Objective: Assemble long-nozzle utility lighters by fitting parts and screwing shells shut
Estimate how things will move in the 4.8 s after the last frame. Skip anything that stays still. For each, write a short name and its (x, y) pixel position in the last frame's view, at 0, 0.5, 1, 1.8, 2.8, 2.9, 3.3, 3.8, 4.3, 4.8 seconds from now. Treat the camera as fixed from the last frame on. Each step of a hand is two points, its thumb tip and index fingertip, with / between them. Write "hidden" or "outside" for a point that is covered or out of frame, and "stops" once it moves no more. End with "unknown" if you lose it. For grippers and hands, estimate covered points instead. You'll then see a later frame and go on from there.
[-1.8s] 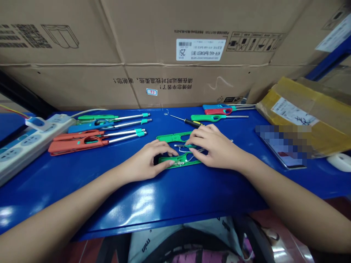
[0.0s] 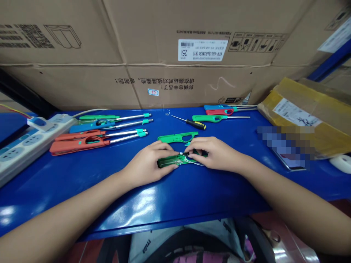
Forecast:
small teal plastic trigger: (188, 144) (188, 144) (188, 144) (190, 145) (193, 153) (193, 155) (191, 155) (188, 157) stops
right hand: (191, 155)/(186, 155) (191, 156)/(182, 159) (190, 155)/(182, 159) (194, 148)/(190, 143) (197, 159)/(190, 154) (195, 161)/(189, 154) (192, 161)/(190, 155) (190, 161)/(187, 157) (194, 158)/(194, 160) (189, 159)/(188, 149)

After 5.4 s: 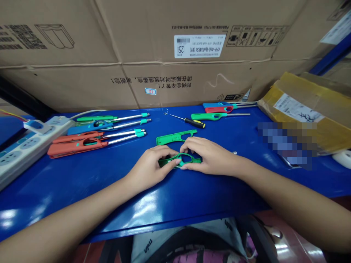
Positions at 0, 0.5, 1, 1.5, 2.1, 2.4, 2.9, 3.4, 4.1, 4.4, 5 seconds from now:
open green long-nozzle lighter body: (180, 160) (179, 161) (178, 159) (178, 158) (178, 155) (177, 154) stops
small teal plastic trigger: (182, 163) (182, 164) (181, 159) (181, 158) (181, 156) (178, 154) (174, 154) stops
left hand: (180, 161)/(181, 158) (179, 162)/(181, 158) (176, 161)/(181, 157) (177, 163)/(182, 155) (177, 158)/(178, 155) (176, 155)/(176, 152) (174, 154)/(174, 150) (174, 155)/(176, 151) (174, 153)/(176, 149) (173, 152)/(178, 148) (172, 152)/(178, 146)
right hand: (182, 168)/(182, 155) (187, 168)/(184, 162) (183, 163)/(184, 160) (182, 161)/(184, 158) (186, 159)/(187, 156) (187, 162)/(184, 153) (195, 153)/(195, 153) (192, 152)/(196, 154) (192, 148)/(192, 151) stops

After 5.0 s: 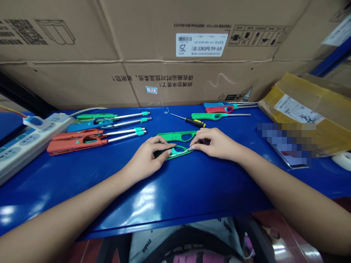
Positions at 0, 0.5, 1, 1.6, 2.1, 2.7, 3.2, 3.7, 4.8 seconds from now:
small teal plastic trigger: (174, 152) (174, 153) (174, 153) (174, 154) (174, 153) (177, 152) (177, 152) (179, 150) (183, 150)
left hand: (171, 151)/(178, 145) (171, 151)/(178, 146) (172, 152)/(178, 146) (173, 152)/(179, 146) (173, 151)/(179, 146) (174, 150)/(180, 143) (176, 161)/(176, 161) (175, 160)/(179, 156) (163, 149)/(174, 145)
right hand: (191, 147)/(191, 149) (193, 148)/(191, 151) (194, 149)/(192, 152) (194, 150)/(191, 153) (192, 152)/(190, 152) (191, 150)/(193, 153) (187, 155)/(187, 154) (190, 151)/(188, 152) (185, 155)/(188, 153)

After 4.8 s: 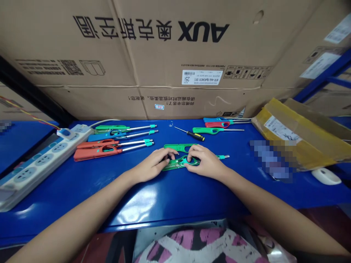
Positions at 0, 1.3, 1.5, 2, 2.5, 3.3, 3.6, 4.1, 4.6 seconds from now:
left hand: (169, 159)/(178, 156) (173, 167)/(174, 164) (173, 168)/(173, 165) (173, 162)/(172, 165) (173, 168)/(174, 168) (173, 168)/(177, 165) (173, 168)/(179, 165) (174, 168)/(179, 162) (173, 167)/(179, 162)
right hand: (187, 164)/(190, 163) (185, 167)/(183, 163) (184, 167)/(182, 164) (183, 168)/(182, 164) (184, 166)/(183, 165) (183, 168)/(182, 166) stops

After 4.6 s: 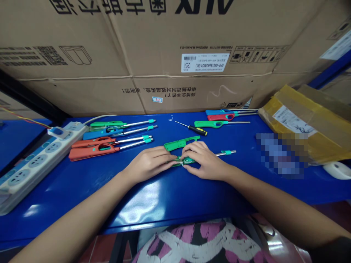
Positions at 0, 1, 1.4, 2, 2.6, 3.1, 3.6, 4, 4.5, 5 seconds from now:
right hand: (184, 166)/(182, 161) (184, 165)/(185, 163) (183, 161)/(185, 161) (183, 159)/(184, 160) (184, 159)/(184, 160) (187, 153)/(186, 152) (186, 159)/(182, 158) (189, 166)/(181, 159) (189, 160)/(181, 156) (188, 164)/(179, 158)

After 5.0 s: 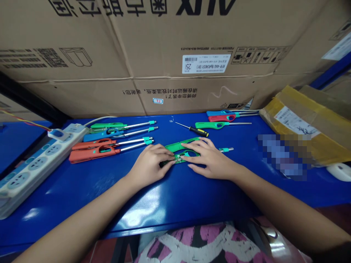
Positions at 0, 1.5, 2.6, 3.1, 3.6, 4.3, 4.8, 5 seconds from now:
left hand: (174, 161)/(177, 161) (175, 162)/(177, 159) (177, 169)/(187, 164) (178, 168)/(184, 164) (178, 166)/(182, 164) (179, 165)/(180, 163) (178, 163)/(181, 162) (179, 163)/(182, 161)
right hand: (190, 166)/(180, 160) (195, 156)/(192, 152) (187, 165)/(185, 164) (186, 163)/(186, 163) (186, 162)/(186, 162) (186, 162)/(186, 163) (185, 159)/(186, 159) (185, 155)/(186, 154)

